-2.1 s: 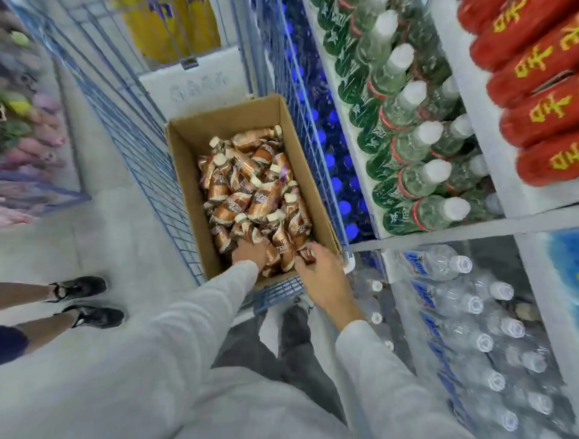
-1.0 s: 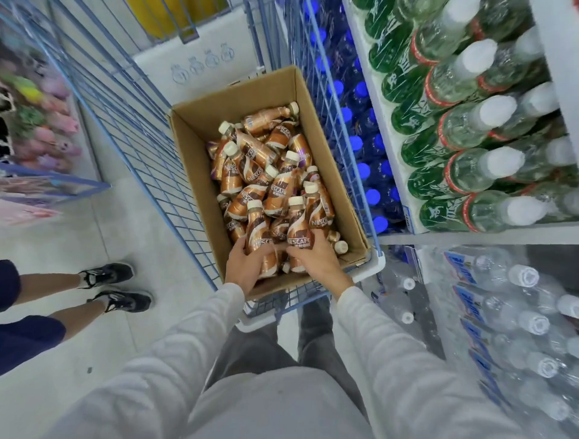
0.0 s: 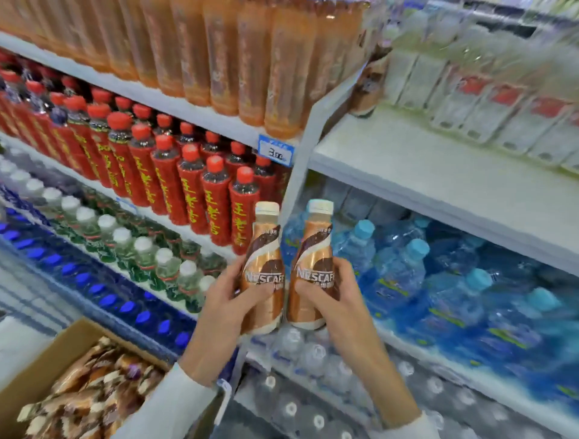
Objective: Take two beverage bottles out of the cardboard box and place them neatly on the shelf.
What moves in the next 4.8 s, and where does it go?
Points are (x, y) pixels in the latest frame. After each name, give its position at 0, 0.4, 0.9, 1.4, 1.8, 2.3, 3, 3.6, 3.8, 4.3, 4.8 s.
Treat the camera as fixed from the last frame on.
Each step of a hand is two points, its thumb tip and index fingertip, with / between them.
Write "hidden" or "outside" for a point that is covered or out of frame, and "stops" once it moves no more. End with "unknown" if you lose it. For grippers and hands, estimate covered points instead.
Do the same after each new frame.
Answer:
brown Nescafe coffee bottle: (263, 270) (384, 189) (408, 107) (408, 124) (410, 122) (415, 118) (404, 85) (401, 80) stops
brown Nescafe coffee bottle: (312, 266) (453, 200) (477, 128) (462, 137) (461, 135) (459, 129) (435, 91) (430, 87) stops
left hand: (281, 287)/(277, 256) (393, 211)/(388, 181) (418, 132)/(398, 96) (409, 161)/(399, 115) (412, 167)/(386, 134) (415, 159)/(389, 131) (401, 117)/(381, 99) (395, 113)/(377, 99) (396, 112)/(377, 99) (403, 111)/(378, 108) (369, 168)/(359, 153)
right hand: (305, 282)/(317, 262) (423, 215)/(442, 195) (440, 142)/(476, 128) (424, 162)/(463, 142) (422, 168)/(452, 149) (418, 167)/(450, 152) (406, 126)/(429, 117) (403, 121)/(424, 111) (403, 120)/(424, 110) (415, 130)/(437, 123) (436, 183)/(440, 168)

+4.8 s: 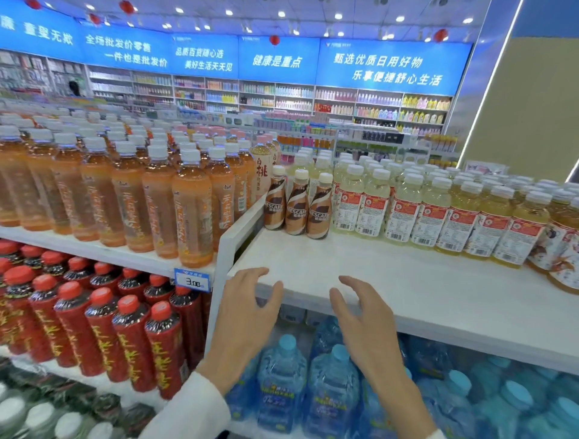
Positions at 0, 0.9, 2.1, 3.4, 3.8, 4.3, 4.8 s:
brown Nescafe coffee bottle: hidden hidden outside outside outside outside (258, 330)
brown Nescafe coffee bottle: hidden hidden outside outside outside outside (309, 333)
left hand: (276, 287)/(267, 272) outside outside outside outside outside (274, 357)/(273, 340)
right hand: (332, 293)/(334, 277) outside outside outside outside outside (289, 359)/(307, 333)

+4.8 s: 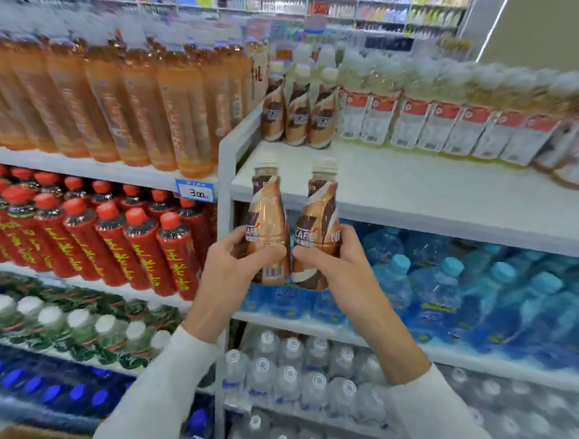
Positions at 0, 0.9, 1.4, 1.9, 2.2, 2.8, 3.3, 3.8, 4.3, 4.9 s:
brown Nescafe coffee bottle: (268, 224) (331, 147) (340, 144) (340, 146) (340, 143) (349, 117) stops
brown Nescafe coffee bottle: (317, 226) (378, 153) (375, 153) (374, 152) (375, 150) (377, 123) (375, 118) stops
left hand: (285, 247)/(283, 233) (343, 181)/(325, 153) (354, 180)/(327, 146) (351, 175)/(324, 147) (350, 171)/(322, 152) (355, 141)/(336, 131) (356, 135)/(337, 130) (354, 134)/(335, 130) (347, 146)/(336, 140) (247, 262)/(243, 245)
right hand: (300, 246)/(315, 228) (351, 181)/(382, 158) (362, 188)/(380, 161) (357, 188)/(375, 162) (354, 179)/(381, 162) (361, 150)/(374, 136) (362, 145)/(381, 134) (362, 143)/(379, 134) (362, 164)/(373, 152) (264, 265)/(269, 243)

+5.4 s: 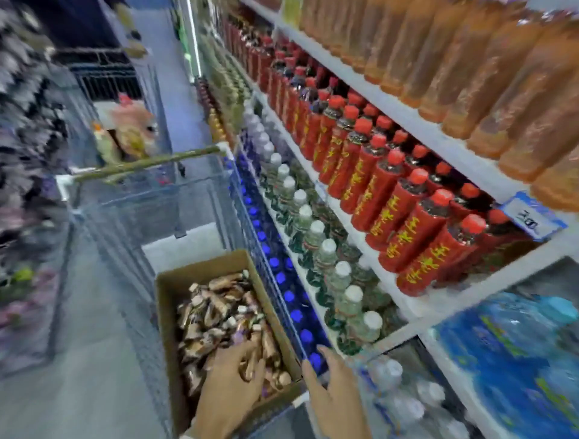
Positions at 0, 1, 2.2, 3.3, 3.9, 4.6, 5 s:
brown Nescafe coffee bottle: hidden (201, 339) (166, 381) (509, 354) outside outside outside
brown Nescafe coffee bottle: hidden (225, 373) (229, 381) outside outside outside outside
left hand: (262, 358)/(261, 351) (211, 348)/(205, 332) (177, 410)/(165, 393) (489, 381)/(489, 347) outside outside outside
right hand: (302, 361)/(314, 341) (243, 369)/(257, 360) (226, 396)/(234, 374) (568, 393)/(554, 372) outside outside outside

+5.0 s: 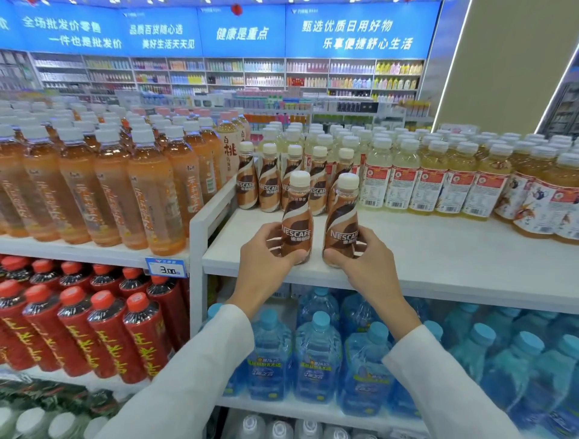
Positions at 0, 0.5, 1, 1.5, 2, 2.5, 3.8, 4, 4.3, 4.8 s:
brown Nescafe coffee bottle: (297, 217) (300, 219) (274, 209) (242, 184) (240, 182) (239, 181) (233, 187) stops
brown Nescafe coffee bottle: (341, 220) (336, 221) (306, 211) (268, 188) (266, 185) (265, 185) (257, 190) stops
left hand: (307, 251)/(285, 223) (316, 249)/(292, 225) (284, 231)/(268, 216) (250, 210)/(232, 201) (249, 204)/(238, 199) (247, 205)/(230, 202) (127, 392)/(123, 373) outside outside outside
right hand: (324, 249)/(346, 226) (323, 249)/(358, 222) (292, 241)/(312, 223) (260, 216)/(279, 203) (257, 212)/(275, 202) (257, 211)/(276, 200) (182, 369)/(185, 347) outside/(143, 434) outside outside

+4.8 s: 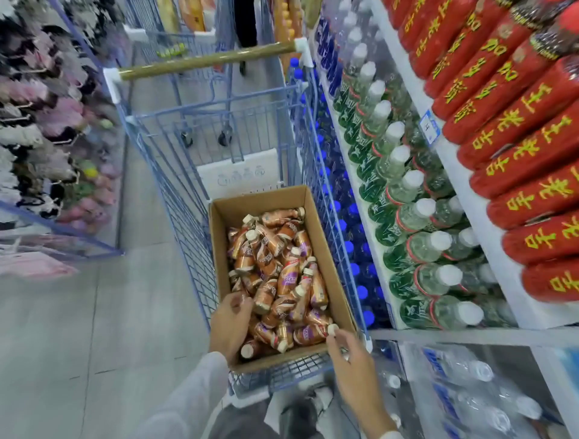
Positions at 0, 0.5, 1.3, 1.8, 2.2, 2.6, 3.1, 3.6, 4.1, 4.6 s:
brown Nescafe coffee bottle: (267, 260) (262, 254) (243, 268) (235, 315) (229, 318) (244, 311) (368, 321) outside hidden hidden
brown Nescafe coffee bottle: (286, 303) (286, 303) (286, 303) (285, 301) (285, 303) (300, 299) (423, 338) outside hidden hidden
left hand: (254, 296)/(249, 295) (273, 257)/(249, 253) (256, 275)/(239, 267) (243, 328)/(231, 307) (237, 329)/(226, 309) (255, 317)/(244, 297) (373, 329)/(376, 301) outside unknown
right hand: (328, 334)/(330, 330) (311, 322)/(315, 316) (296, 323)/(301, 322) (277, 304)/(284, 311) (275, 300)/(286, 314) (295, 297)/(310, 297) (429, 353)/(423, 323) outside unknown

